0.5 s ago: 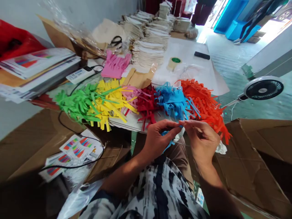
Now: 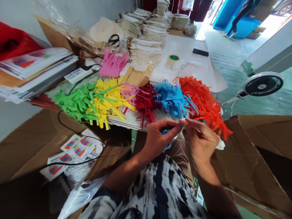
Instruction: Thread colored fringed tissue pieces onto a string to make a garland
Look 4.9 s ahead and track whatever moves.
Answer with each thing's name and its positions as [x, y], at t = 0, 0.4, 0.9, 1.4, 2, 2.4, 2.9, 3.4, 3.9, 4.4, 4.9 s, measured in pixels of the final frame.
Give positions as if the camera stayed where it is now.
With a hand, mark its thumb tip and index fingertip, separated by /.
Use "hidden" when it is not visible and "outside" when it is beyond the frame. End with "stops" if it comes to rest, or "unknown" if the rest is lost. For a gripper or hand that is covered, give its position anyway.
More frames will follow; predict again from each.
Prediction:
blue fringed tissue piece: [167, 136] [167, 131] [169, 129] [170, 129] [174, 130] [177, 135] [197, 127] [216, 97] [207, 102] stops
left hand: [184, 127]/[182, 127] [183, 126]/[177, 122] [184, 128]/[184, 126] [187, 128]/[184, 128] [188, 131]/[186, 125] [187, 133]/[183, 140] [188, 135]/[186, 141] [183, 135]/[182, 140] [180, 130]/[180, 134] [166, 98]/[166, 101] [169, 91]/[169, 93]
right hand: [185, 124]/[184, 121] [182, 123]/[181, 122] [187, 123]/[185, 124] [184, 128]/[184, 125] [190, 127]/[189, 126] [195, 130]/[194, 127] [215, 116]/[212, 118] [204, 105]/[198, 102] [197, 112]/[194, 112] [176, 98]/[174, 98] [178, 94]/[178, 88]

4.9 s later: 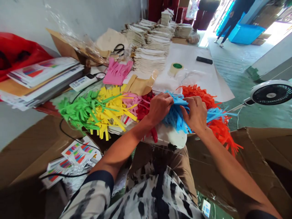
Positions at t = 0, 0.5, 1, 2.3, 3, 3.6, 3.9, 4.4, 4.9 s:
blue fringed tissue piece: [178, 102] [175, 102] [175, 97] [207, 35] [182, 145] [192, 198] [183, 196] [174, 148] [181, 146]
left hand: [172, 102]/[172, 104] [166, 101]/[167, 95] [161, 100]/[163, 93] [156, 87]/[158, 79] [194, 156]/[183, 148] [186, 210]/[182, 202] [182, 193]/[178, 175] [176, 129]/[174, 121] [182, 127]/[181, 117]
right hand: [181, 106]/[181, 99] [179, 96]/[177, 97] [182, 86]/[180, 88] outside/[221, 17] [201, 151]/[200, 152] [203, 203]/[186, 162] [204, 189]/[201, 191] [185, 138]/[193, 143] [188, 134]/[195, 139]

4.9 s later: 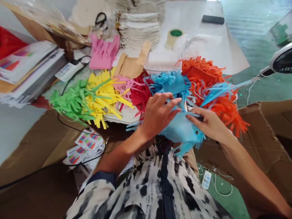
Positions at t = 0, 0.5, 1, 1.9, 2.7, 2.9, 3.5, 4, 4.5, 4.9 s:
blue fringed tissue piece: [179, 129] [174, 129] [180, 128] [174, 124] [172, 123] [175, 122] [179, 123] [178, 123] [175, 128] [174, 126]
left hand: [179, 109]/[178, 97] [166, 111]/[159, 111] [179, 140]/[184, 132] [166, 126]/[163, 128] [163, 119]/[159, 118] [170, 130]/[178, 127] [172, 137]/[176, 131] [174, 134]/[176, 128] [167, 135]/[172, 132] [163, 123]/[158, 125]
right hand: [186, 116]/[194, 120] [187, 118]/[193, 123] [193, 124]/[198, 115] [185, 126]/[187, 131] [181, 122]/[187, 126] [182, 121]/[187, 125] [187, 136]/[181, 129] [186, 131]/[182, 125] [181, 136]/[180, 132] [184, 128]/[187, 130]

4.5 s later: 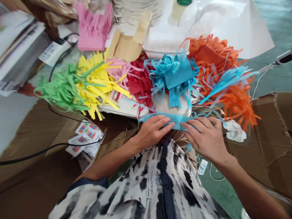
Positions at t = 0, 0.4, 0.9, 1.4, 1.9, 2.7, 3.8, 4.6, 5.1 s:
left hand: [168, 128]/[174, 125] [164, 115]/[159, 117] [165, 114]/[160, 116] [151, 117]/[157, 120] [174, 128]/[179, 124] [168, 125]/[166, 124] [157, 123]/[164, 122] [169, 121]/[164, 120] [164, 121]/[170, 119]
right hand: [184, 130]/[182, 126] [188, 121]/[190, 123] [189, 119]/[191, 117] [195, 128]/[190, 124] [185, 126]/[183, 122] [184, 128]/[181, 128] [188, 131]/[185, 128] [183, 123]/[185, 124] [185, 124]/[181, 122]

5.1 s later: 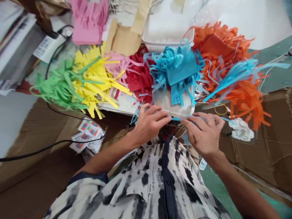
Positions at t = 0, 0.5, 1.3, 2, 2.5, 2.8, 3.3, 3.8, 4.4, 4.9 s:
blue fringed tissue piece: [176, 120] [179, 120] [168, 142] [157, 97] [162, 127] [154, 117] [139, 103] [136, 113] [146, 141] [143, 131]
left hand: [165, 119]/[171, 117] [168, 128]/[169, 128] [200, 138]/[185, 132] [196, 84]/[180, 80] [210, 110]/[194, 104] [172, 87]/[162, 80] [137, 68]/[138, 74] [132, 81]/[135, 85] [153, 129]/[153, 124] [158, 132]/[157, 131]
right hand: [187, 122]/[183, 121] [177, 129]/[171, 128] [196, 120]/[194, 121] [204, 96]/[193, 88] [196, 93]/[195, 94] [176, 56]/[172, 68] [162, 45]/[163, 42] [163, 21]/[162, 19] [155, 125]/[152, 121] [163, 128]/[159, 128]

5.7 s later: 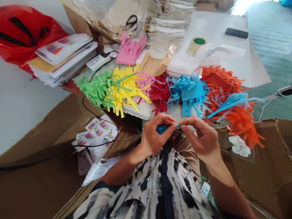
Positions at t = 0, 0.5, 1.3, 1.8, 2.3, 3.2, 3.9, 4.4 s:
blue fringed tissue piece: [163, 128] [171, 127] [196, 125] [269, 75] [240, 87] stops
blue fringed tissue piece: [192, 89] [192, 89] [192, 89] [192, 89] [192, 89] [190, 83] [194, 66] [254, 14]
left hand: [179, 128]/[175, 122] [188, 131]/[185, 135] [203, 127]/[196, 136] [192, 106]/[195, 105] [187, 95]/[187, 95] [189, 82]/[188, 80] [188, 76]/[182, 65] [201, 67]/[195, 42]
right hand: [182, 126]/[180, 126] [190, 127]/[190, 130] [214, 116]/[207, 118] [291, 71]/[284, 59] [213, 104]/[209, 100] [196, 80]/[192, 82] [208, 39]/[206, 41] outside

